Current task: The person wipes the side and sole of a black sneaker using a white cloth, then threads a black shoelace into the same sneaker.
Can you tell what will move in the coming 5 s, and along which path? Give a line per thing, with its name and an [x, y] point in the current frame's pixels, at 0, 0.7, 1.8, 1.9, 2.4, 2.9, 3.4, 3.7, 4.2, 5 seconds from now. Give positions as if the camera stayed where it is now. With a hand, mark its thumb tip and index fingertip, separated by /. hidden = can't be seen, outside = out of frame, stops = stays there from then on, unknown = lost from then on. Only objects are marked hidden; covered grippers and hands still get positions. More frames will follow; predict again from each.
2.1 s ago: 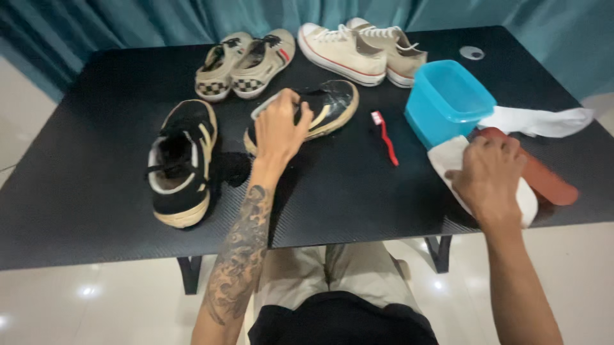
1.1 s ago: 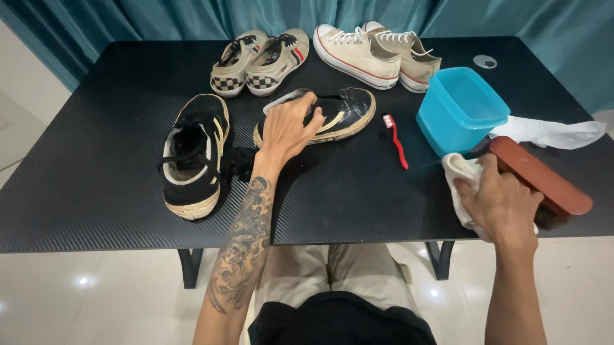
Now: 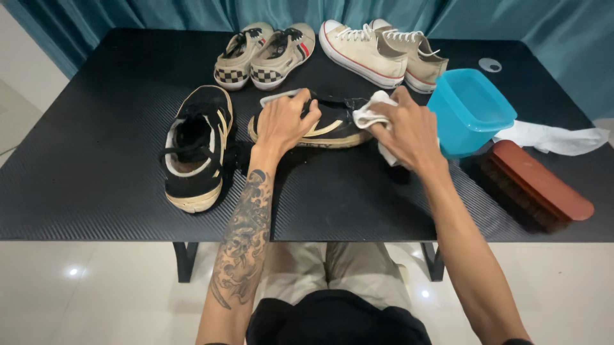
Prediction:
black sneaker with cream sole, unlaced: [317, 121] [314, 121] [316, 128] [317, 127] [317, 128] [316, 128] [320, 128] [324, 128] [335, 130] [312, 126]
white cloth: [382, 125] [382, 120] [384, 147] [384, 137] [384, 125] [386, 149] [401, 131] [407, 121] [395, 119] [342, 114]
left hand: [317, 103]/[307, 106] [318, 105]/[307, 106] [317, 108]/[306, 108] [316, 108]/[305, 109] [316, 108]/[306, 109] [316, 108]/[305, 110] [333, 102]/[306, 108] [329, 93]/[320, 100] [345, 94]/[333, 97] [309, 99]/[300, 104]
right hand: [372, 124]/[370, 113] [379, 117]/[376, 108] [369, 138]/[360, 127] [372, 130]/[368, 115] [366, 123]/[372, 103] [362, 153]/[358, 133] [382, 127]/[382, 105] [395, 108]/[395, 91] [380, 111]/[382, 79] [341, 124]/[336, 99]

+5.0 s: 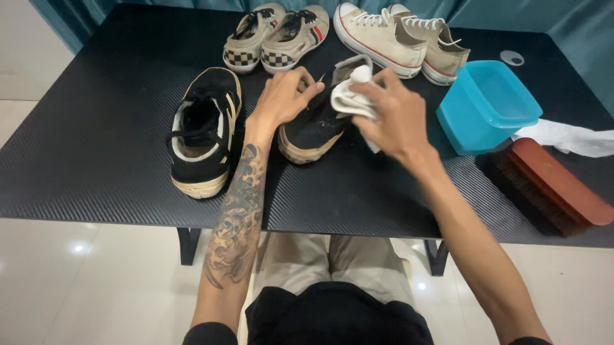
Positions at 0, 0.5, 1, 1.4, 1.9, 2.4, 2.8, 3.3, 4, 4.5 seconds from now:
black sneaker with cream sole, unlaced: [324, 113] [325, 116] [331, 110] [333, 110] [333, 109] [334, 108] [333, 109] [334, 106] [335, 109] [340, 111]
white cloth: [358, 102] [358, 114] [373, 97] [374, 133] [378, 129] [383, 111] [367, 130] [374, 150] [389, 89] [406, 95]
left hand: [323, 84]/[312, 89] [326, 95]/[312, 93] [331, 83]/[321, 98] [339, 100]/[335, 100] [335, 96]/[335, 101] [342, 96]/[333, 107] [338, 99]/[337, 104] [342, 95]/[338, 105] [344, 74]/[331, 87] [344, 78]/[333, 92]
right hand: [356, 112]/[352, 85] [351, 114]/[343, 94] [374, 89]/[365, 69] [354, 135]/[347, 113] [363, 124]/[357, 104] [370, 103]/[367, 83] [353, 137]/[350, 115] [354, 153]/[336, 138] [380, 83]/[385, 48] [398, 73]/[396, 52]

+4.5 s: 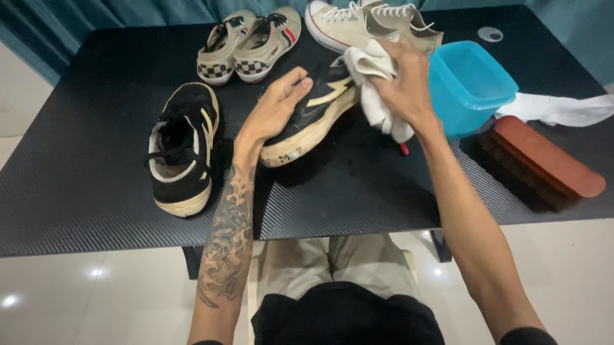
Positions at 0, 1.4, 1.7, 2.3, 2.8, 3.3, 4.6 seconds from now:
white cloth: [377, 88] [379, 92] [385, 91] [382, 111] [379, 100] [374, 85] [347, 135]
right hand: [366, 66]/[361, 45] [362, 66]/[371, 67] [379, 66]/[389, 59] [353, 93]/[359, 87] [356, 92]/[351, 67] [360, 62]/[363, 57] [318, 126]/[327, 102]

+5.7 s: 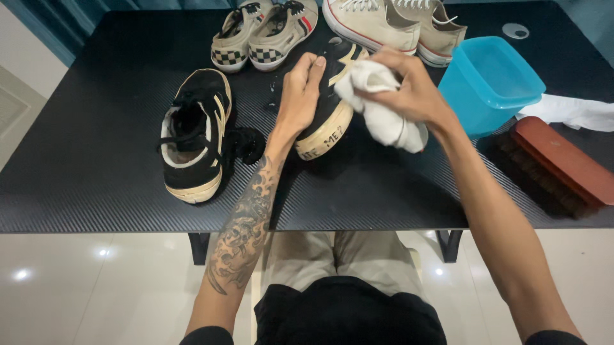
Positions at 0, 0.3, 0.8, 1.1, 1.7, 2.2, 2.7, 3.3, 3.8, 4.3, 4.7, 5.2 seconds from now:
black sneaker with cream sole, unlaced: [328, 100] [322, 98] [322, 92] [317, 92] [320, 96] [320, 97] [327, 98] [343, 111] [333, 115] [313, 105] [324, 98] [326, 99]
white cloth: [382, 105] [386, 86] [390, 80] [385, 101] [375, 116] [362, 128] [384, 112] [395, 104] [395, 90] [342, 133] [423, 85] [403, 107]
left hand: [321, 59]/[316, 79] [308, 59]/[303, 81] [302, 58]/[301, 79] [298, 61]/[303, 74] [304, 59]/[306, 79] [304, 59]/[301, 79] [312, 58]/[311, 73] [371, 86]/[355, 84] [336, 71]/[329, 79] [320, 58]/[296, 86] [304, 48]/[283, 80] [295, 49]/[276, 87]
right hand: [355, 93]/[354, 74] [369, 58]/[378, 47] [368, 58]/[378, 37] [352, 92]/[351, 73] [343, 99]/[351, 79] [341, 127]/[335, 100] [358, 105]/[354, 79] [373, 74]/[387, 61] [389, 55]/[387, 41] [332, 135]/[321, 116] [417, 68]/[426, 39] [389, 102]/[393, 70]

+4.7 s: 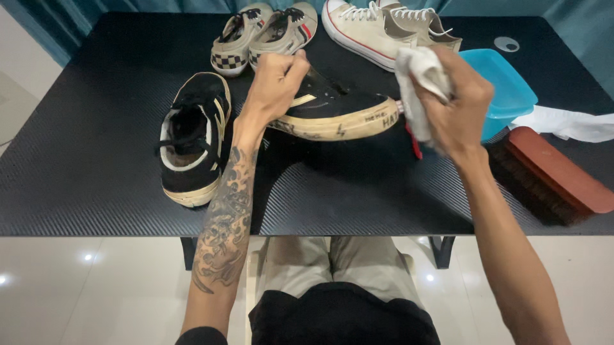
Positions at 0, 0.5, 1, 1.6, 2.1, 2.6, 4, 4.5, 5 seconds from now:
black sneaker with cream sole, unlaced: [324, 103] [326, 105] [333, 109] [333, 113] [332, 101] [321, 109] [314, 102] stops
white cloth: [422, 94] [404, 114] [434, 113] [405, 117] [427, 95] [394, 98] [379, 94] [371, 106] [369, 120]
left hand: [305, 54]/[284, 85] [297, 55]/[277, 91] [297, 57]/[280, 89] [294, 51]/[281, 89] [349, 40]/[319, 77] [334, 88]/[311, 63] [312, 62]/[294, 83] [314, 63]/[300, 85] [310, 62]/[294, 85]
right hand: [416, 77]/[425, 49] [389, 109]/[394, 79] [419, 97]/[436, 63] [384, 104]/[387, 76] [417, 64]/[428, 39] [382, 70]/[387, 57] [350, 78]/[353, 51] [341, 98]/[337, 68] [341, 118]/[336, 85]

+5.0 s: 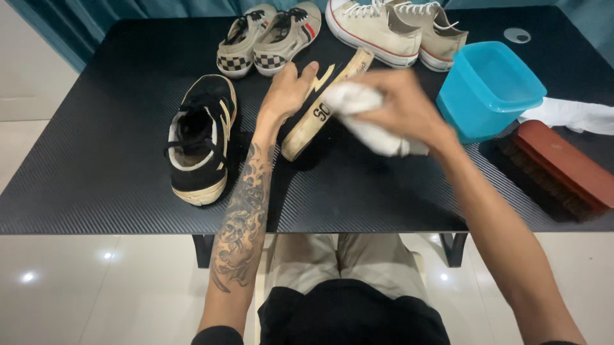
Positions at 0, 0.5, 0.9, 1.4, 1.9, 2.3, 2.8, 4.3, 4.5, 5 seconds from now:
black sneaker with cream sole, unlaced: [319, 100] [319, 100] [321, 97] [326, 102] [339, 114] [341, 123] [334, 123] [330, 127] stops
white cloth: [371, 118] [370, 121] [343, 164] [359, 154] [410, 87] [413, 74] [377, 79] [386, 134] [385, 113] [378, 142]
left hand: [314, 62]/[298, 85] [311, 62]/[297, 86] [312, 65]/[302, 83] [324, 68]/[307, 80] [344, 76]/[326, 79] [367, 96]/[349, 107] [341, 87]/[327, 108] [320, 90]/[332, 105] [333, 97]/[339, 106] [329, 99]/[327, 110]
right hand: [343, 117]/[338, 85] [340, 114]/[335, 86] [311, 172]/[292, 145] [328, 155]/[310, 123] [418, 37]/[400, 54] [414, 47]/[408, 50] [364, 55]/[369, 39] [360, 130]/[343, 108] [370, 98]/[358, 71] [354, 136]/[342, 112]

